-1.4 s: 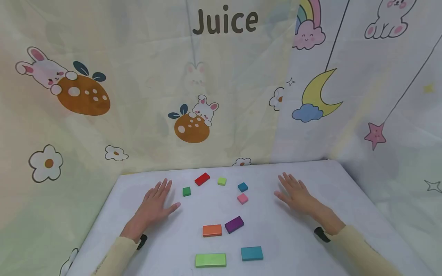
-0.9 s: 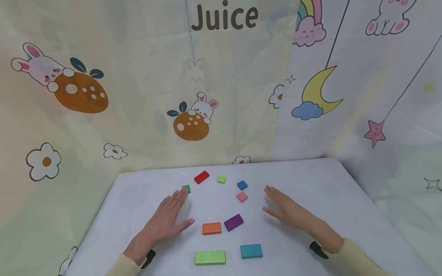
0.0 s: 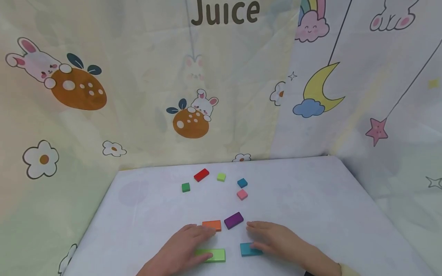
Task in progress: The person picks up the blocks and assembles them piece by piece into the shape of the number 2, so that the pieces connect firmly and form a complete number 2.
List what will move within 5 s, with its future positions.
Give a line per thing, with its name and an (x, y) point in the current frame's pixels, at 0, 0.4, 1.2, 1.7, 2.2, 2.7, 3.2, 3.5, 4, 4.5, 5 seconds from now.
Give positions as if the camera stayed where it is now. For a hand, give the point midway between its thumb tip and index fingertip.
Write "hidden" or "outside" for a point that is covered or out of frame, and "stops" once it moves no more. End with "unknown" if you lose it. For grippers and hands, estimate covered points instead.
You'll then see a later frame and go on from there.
long light green block: (211, 255) (211, 255) (215, 252) (225, 248) (227, 245) stops
left hand: (216, 247) (216, 259) (220, 259) (229, 253) (231, 251) stops
right hand: (248, 241) (249, 253) (249, 253) (249, 250) stops

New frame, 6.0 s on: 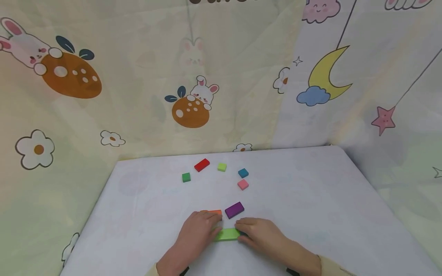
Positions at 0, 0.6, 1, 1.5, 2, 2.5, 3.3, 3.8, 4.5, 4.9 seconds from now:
left hand: (223, 227) (213, 217) (216, 218) (216, 219) (213, 218) (213, 218) (218, 220) (220, 220) stops

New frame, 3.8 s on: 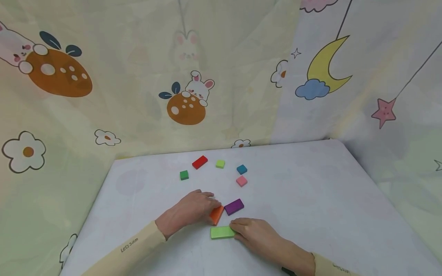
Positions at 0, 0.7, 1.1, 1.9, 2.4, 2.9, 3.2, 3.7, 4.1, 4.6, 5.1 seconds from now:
left hand: (219, 218) (221, 220) (221, 220) (221, 220) (221, 220) (221, 219) (221, 220) (221, 217) (224, 227) (224, 230) (225, 231)

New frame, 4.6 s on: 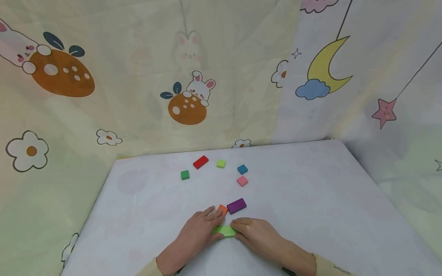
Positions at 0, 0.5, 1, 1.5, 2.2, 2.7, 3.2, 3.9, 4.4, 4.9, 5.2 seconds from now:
purple rectangular block: (236, 205) (236, 205) (236, 206) (236, 204) (235, 203) (234, 198) (231, 196) (227, 197) stops
right hand: (235, 233) (239, 221) (243, 212) (239, 213) (236, 210) (236, 203) (233, 202) stops

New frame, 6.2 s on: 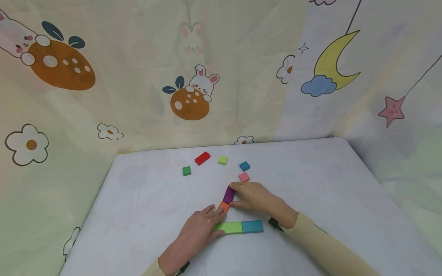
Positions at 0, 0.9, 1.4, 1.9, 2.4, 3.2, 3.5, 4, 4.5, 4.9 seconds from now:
left hand: (228, 227) (228, 223) (228, 208) stops
right hand: (231, 198) (232, 197) (236, 195) (247, 189) (250, 183) (247, 179) (247, 179) (244, 179) (241, 179) (240, 179)

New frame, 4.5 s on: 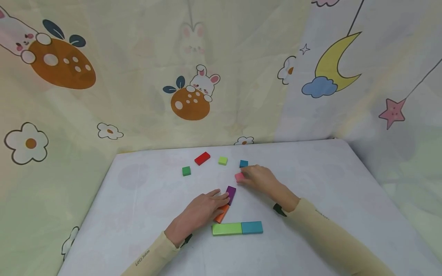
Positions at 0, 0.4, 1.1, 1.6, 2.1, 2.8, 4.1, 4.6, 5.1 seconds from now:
right hand: (241, 179) (240, 180) (234, 185) (234, 185) (234, 186) (234, 186) (237, 181) (245, 166) (246, 165)

